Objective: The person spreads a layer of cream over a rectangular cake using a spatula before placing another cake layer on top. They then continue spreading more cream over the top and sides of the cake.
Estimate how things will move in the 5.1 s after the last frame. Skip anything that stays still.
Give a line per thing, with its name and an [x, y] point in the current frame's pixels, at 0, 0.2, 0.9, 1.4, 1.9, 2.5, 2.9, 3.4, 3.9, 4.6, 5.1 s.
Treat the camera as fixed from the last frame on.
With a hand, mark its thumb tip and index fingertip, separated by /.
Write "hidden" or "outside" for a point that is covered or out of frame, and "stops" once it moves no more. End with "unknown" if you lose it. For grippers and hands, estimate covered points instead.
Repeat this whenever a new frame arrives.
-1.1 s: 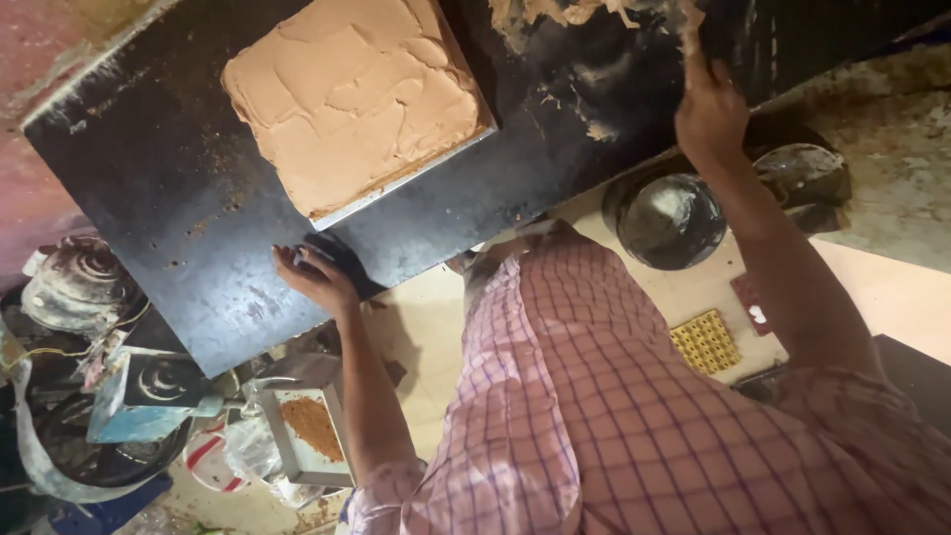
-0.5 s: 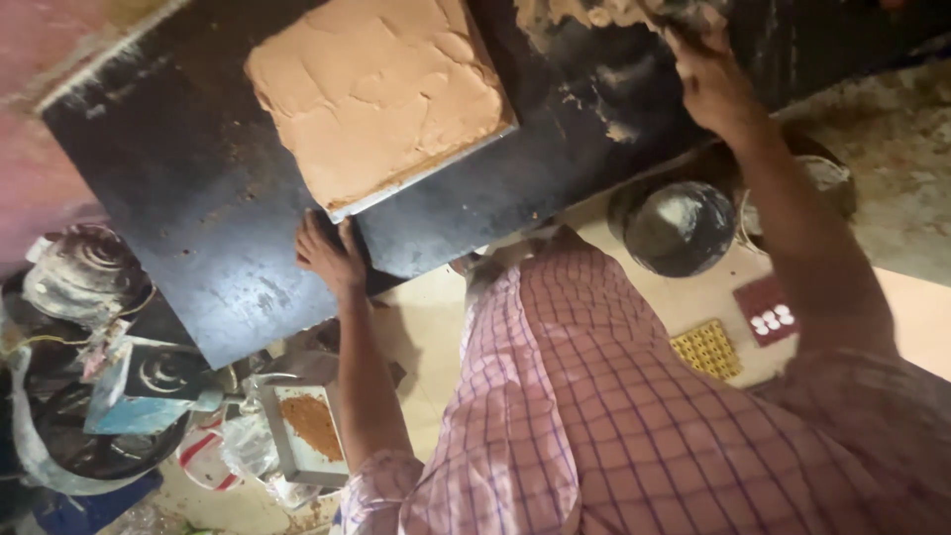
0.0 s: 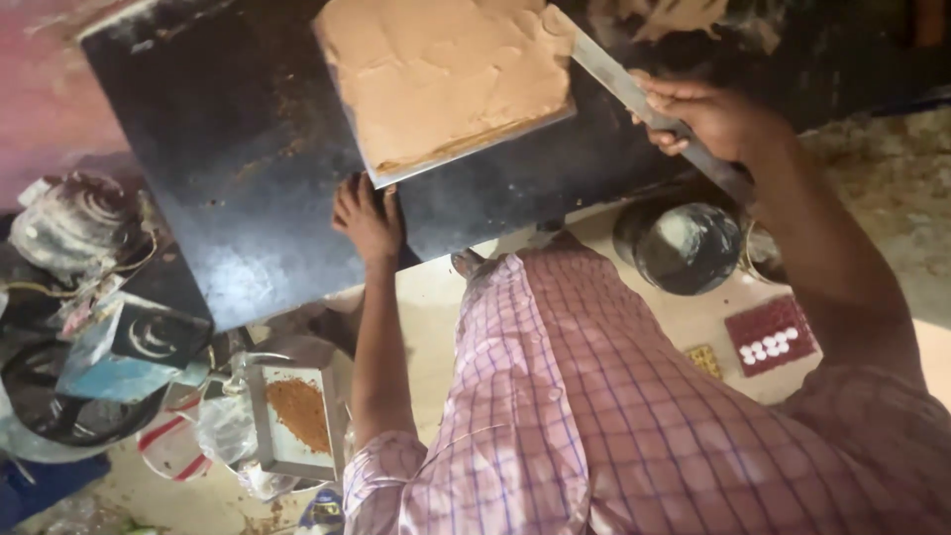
long metal spatula: [642, 107] [579, 76] [340, 53] [299, 85] [332, 84] [717, 36] [662, 90] [478, 97] [297, 104] [285, 120] [466, 93]
left hand: [392, 189]/[364, 174] [388, 190]/[363, 173] [381, 199]/[359, 178] [374, 196]/[352, 176] [371, 198]/[351, 177] [371, 202]/[348, 183] [369, 212]/[347, 195] [354, 218]/[333, 200] [355, 213]/[333, 194] [353, 209]/[332, 190] [345, 215]/[323, 197]
right hand: [654, 101]/[624, 77] [590, 87]/[570, 64] [414, 67]/[398, 60] [368, 93]/[361, 85] [361, 133]/[356, 122] [707, 74]/[707, 38] [672, 105]/[662, 87] [411, 86]/[397, 77] [373, 112]/[367, 104] [346, 129]/[342, 118] [499, 128]/[479, 110]

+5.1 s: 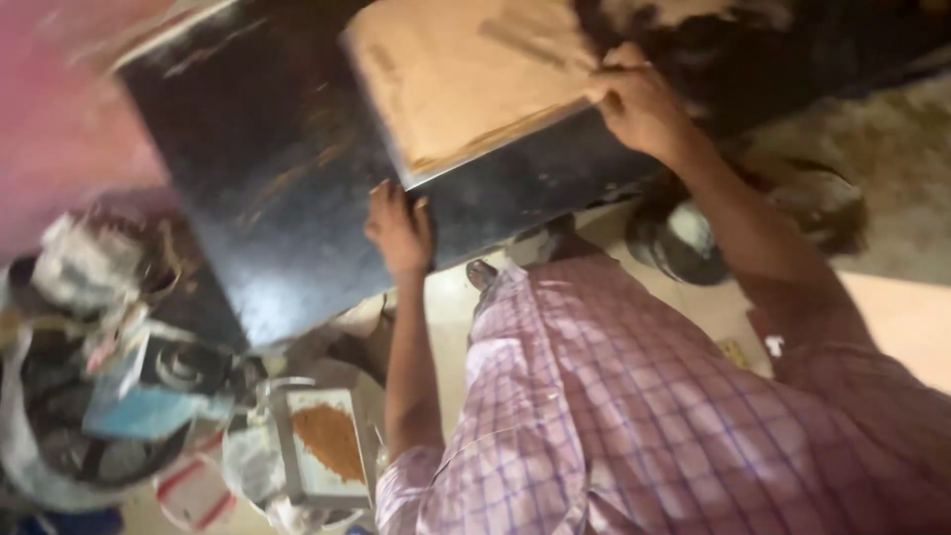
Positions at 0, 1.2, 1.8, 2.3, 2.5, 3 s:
long metal spatula: [572, 62] [398, 150] [372, 163] [412, 154] [589, 65] [723, 39]
left hand: [422, 204]/[399, 187] [401, 216]/[378, 201] [402, 217]/[377, 200] [400, 216]/[375, 200] [392, 223]/[367, 209] [399, 229]/[376, 217]
right hand: [605, 96]/[586, 78] [438, 149]/[419, 146] [412, 156]/[399, 153] [449, 165]/[422, 157] [606, 96]/[595, 81] [735, 71]/[725, 43]

